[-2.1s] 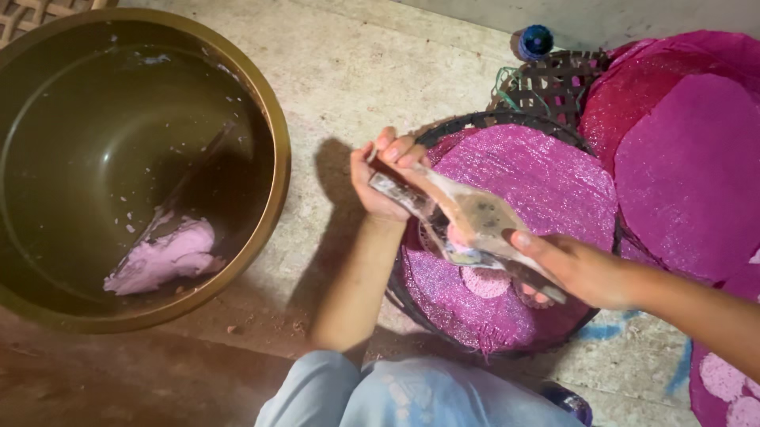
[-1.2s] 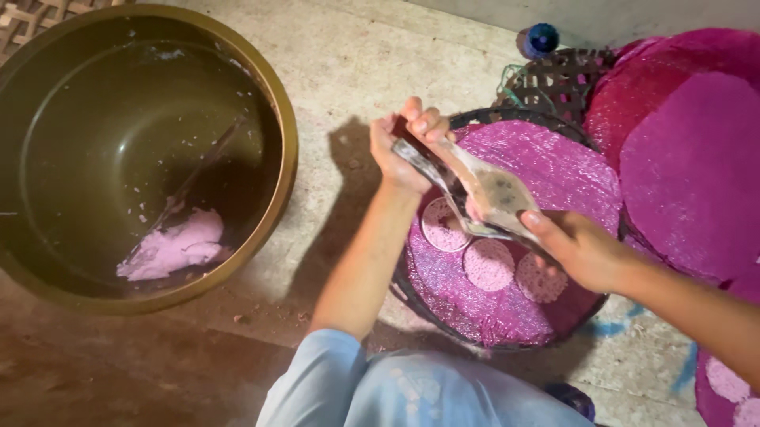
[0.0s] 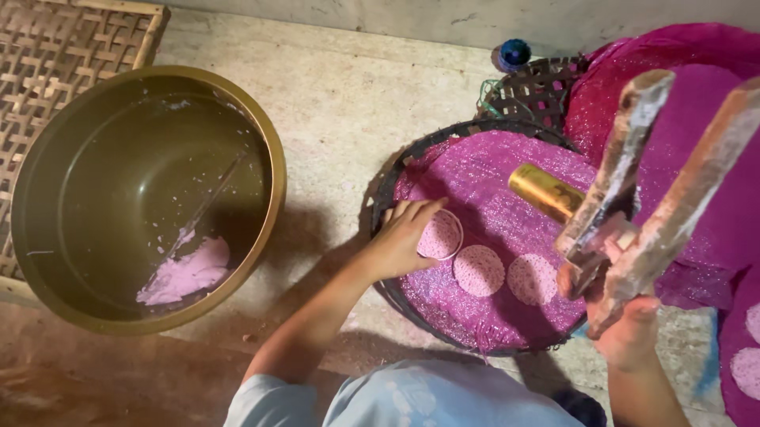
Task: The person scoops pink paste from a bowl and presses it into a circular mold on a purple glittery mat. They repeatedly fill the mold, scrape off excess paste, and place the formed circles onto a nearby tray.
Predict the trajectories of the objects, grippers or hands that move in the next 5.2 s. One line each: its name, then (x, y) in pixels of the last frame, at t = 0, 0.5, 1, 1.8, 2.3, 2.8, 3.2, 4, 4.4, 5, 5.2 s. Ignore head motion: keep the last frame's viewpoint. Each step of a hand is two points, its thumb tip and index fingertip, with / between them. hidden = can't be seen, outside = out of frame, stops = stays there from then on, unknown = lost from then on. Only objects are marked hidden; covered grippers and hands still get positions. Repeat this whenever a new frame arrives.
wooden dough press with brass cylinder: (617, 225) (593, 188) (475, 157) (454, 150) (519, 145) (635, 198) (709, 253) (450, 343) outside (1, 284) (19, 267)
thin circular ring mold: (437, 235) (453, 187) (451, 183) (451, 183) (451, 183) (453, 191) (451, 189) (429, 193) stops
long thin wooden spatula: (208, 204) (208, 204) (208, 204) (208, 204) (208, 204) (208, 204) (208, 204) (208, 204) (208, 204) (208, 204) (184, 198)
left hand: (435, 266)/(444, 198) (455, 215)/(456, 149) (386, 87)/(402, 100) (378, 89)/(385, 107) (447, 97)/(462, 101) (470, 203)/(471, 187) (479, 172)/(477, 170) (456, 349)/(484, 299) (220, 414)/(254, 390) (17, 324)/(64, 295) (21, 303)/(56, 282)
right hand: (656, 309)/(602, 235) (640, 259)/(574, 230) (518, 152)/(538, 204) (489, 153)/(504, 178) (574, 147)/(588, 183) (695, 266)/(612, 247) (736, 340)/(653, 301) (525, 410)/(551, 355) outside (42, 207)/outside outside

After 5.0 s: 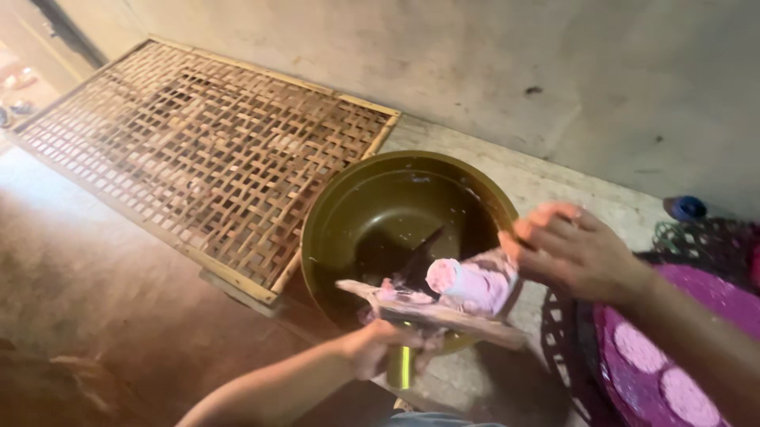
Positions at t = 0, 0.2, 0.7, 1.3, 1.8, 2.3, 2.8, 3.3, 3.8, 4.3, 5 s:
wooden dough press with brass cylinder: (433, 306) (393, 290) (331, 271) (369, 304) (350, 279) (396, 278) (360, 245) (388, 270) (374, 261) (398, 272) (374, 255)
long thin wooden spatula: (418, 251) (420, 251) (424, 251) (454, 339) (466, 360) (532, 263) (513, 260) (561, 271) (538, 285) (502, 280) (535, 274)
left hand: (414, 340)/(440, 325) (398, 322)/(415, 311) (351, 300)/(345, 281) (360, 298)/(360, 282) (374, 281)/(344, 258) (406, 307)/(396, 248) (387, 259)/(388, 251) (405, 289)/(396, 281) (372, 252)/(383, 237) (392, 267)/(410, 250) (388, 270)/(374, 229)
right hand: (516, 260)/(502, 238) (484, 283)/(453, 262) (433, 263)/(405, 250) (458, 339)/(455, 336) (478, 369)/(445, 348) (500, 279)/(490, 267) (521, 282)/(498, 262) (484, 294)/(473, 284) (498, 295)/(486, 277) (418, 285)/(418, 279) (452, 281)/(445, 269)

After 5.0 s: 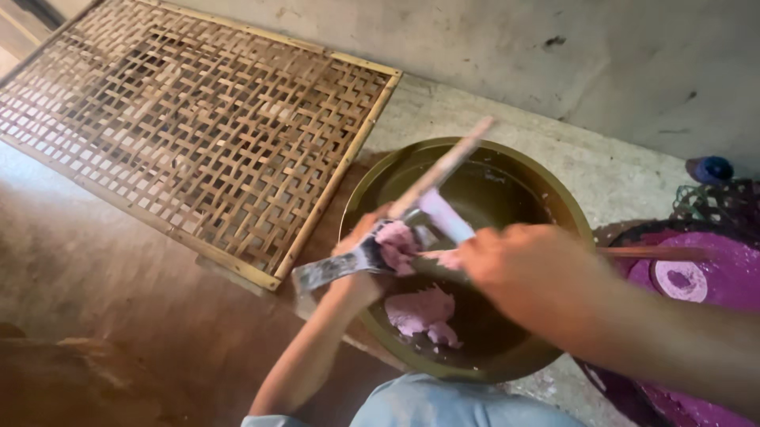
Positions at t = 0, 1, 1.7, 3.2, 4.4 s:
wooden dough press with brass cylinder: (389, 235) (380, 196) (344, 174) outside outside
long thin wooden spatula: (570, 253) (441, 265) (453, 298) (487, 255) (487, 255)
left hand: (404, 250)/(387, 206) (381, 203)/(365, 180) (368, 198)/(348, 176) outside (759, 165)/outside
right hand: (486, 266)/(476, 253) (445, 276)/(433, 236) (461, 316)/(448, 280) outside outside

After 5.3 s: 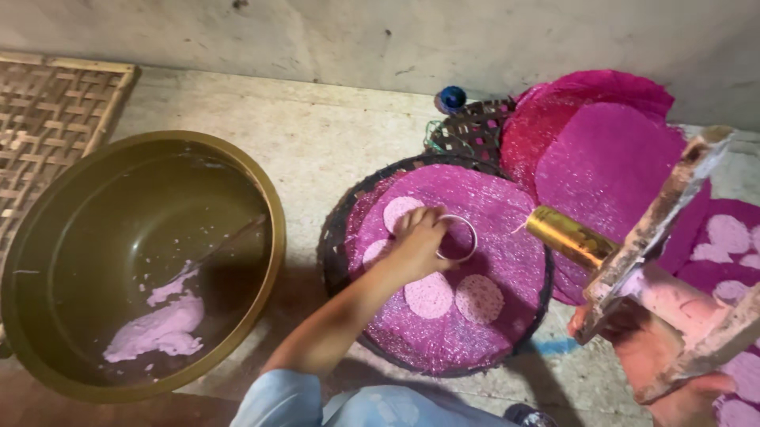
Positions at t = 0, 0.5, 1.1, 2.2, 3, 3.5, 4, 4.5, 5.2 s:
wooden dough press with brass cylinder: (653, 285) (487, 261) (441, 212) (461, 213) (514, 207) (673, 266) (633, 273) (508, 235) (498, 228)
thin circular ring mold: (452, 237) (446, 245) (446, 245) (446, 245) (446, 245) (492, 245) (491, 256) stops
left hand: (457, 268)/(450, 219) (387, 180)/(451, 162) (357, 150)/(368, 153) (385, 150)/(395, 153) (445, 240)/(444, 198) (483, 277)/(495, 206) (486, 256)/(495, 213) (442, 161)/(451, 177) (442, 163)/(445, 177)
right hand: (722, 401)/(614, 291) (570, 301)/(524, 315) (487, 220)/(494, 265) (494, 226)/(510, 267) (564, 260)/(521, 258) (724, 345)/(647, 279) (686, 350)/(611, 315) (556, 254)/(562, 297) (538, 248)/(551, 261)

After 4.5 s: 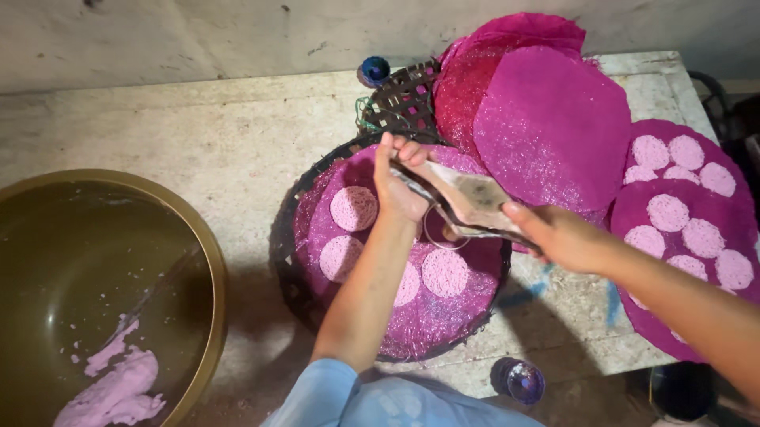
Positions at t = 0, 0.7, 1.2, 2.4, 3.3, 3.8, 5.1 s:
wooden dough press with brass cylinder: (463, 199) (453, 194) (495, 203) (696, 313) (656, 284) outside outside
left hand: (384, 136)/(396, 150) (385, 137)/(391, 151) (416, 147)/(428, 158) (467, 221)/(464, 218) (443, 216)/(439, 178) outside outside
right hand: (512, 208)/(524, 248) (494, 206)/(508, 216) (547, 214)/(555, 239) (720, 387)/(660, 343) (654, 368)/(605, 338) outside (145, 307)/(139, 303)

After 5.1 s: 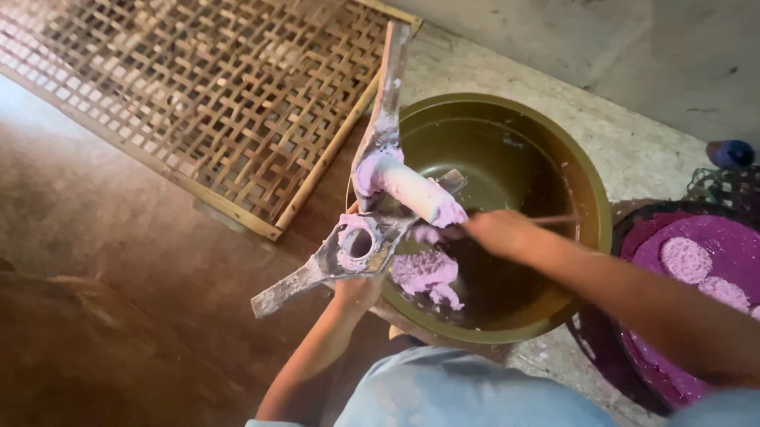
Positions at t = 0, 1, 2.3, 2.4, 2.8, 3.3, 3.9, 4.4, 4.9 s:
wooden dough press with brass cylinder: (370, 219) (381, 202) (435, 238) (420, 226) (403, 212) (391, 210) (380, 183) (362, 152) (381, 157)
long thin wooden spatula: (493, 227) (500, 304) (561, 252) (612, 247) (582, 230) (601, 225) (601, 218) (497, 239) (502, 198)
left hand: (392, 242)/(374, 209) (396, 210)/(374, 177) (428, 210)/(438, 219) (409, 204)/(426, 211) (405, 218)/(411, 190) (419, 244)/(416, 214) (389, 191)/(389, 161) (387, 176)/(380, 162) (403, 178)/(392, 152)
right hand: (481, 230)/(467, 223) (488, 310)/(480, 300) (474, 270)/(470, 258) (523, 271)/(510, 257) (507, 245)/(508, 235) (551, 255)/(540, 239) (554, 237)/(522, 208) (511, 259)/(477, 209) (517, 229)/(504, 194)

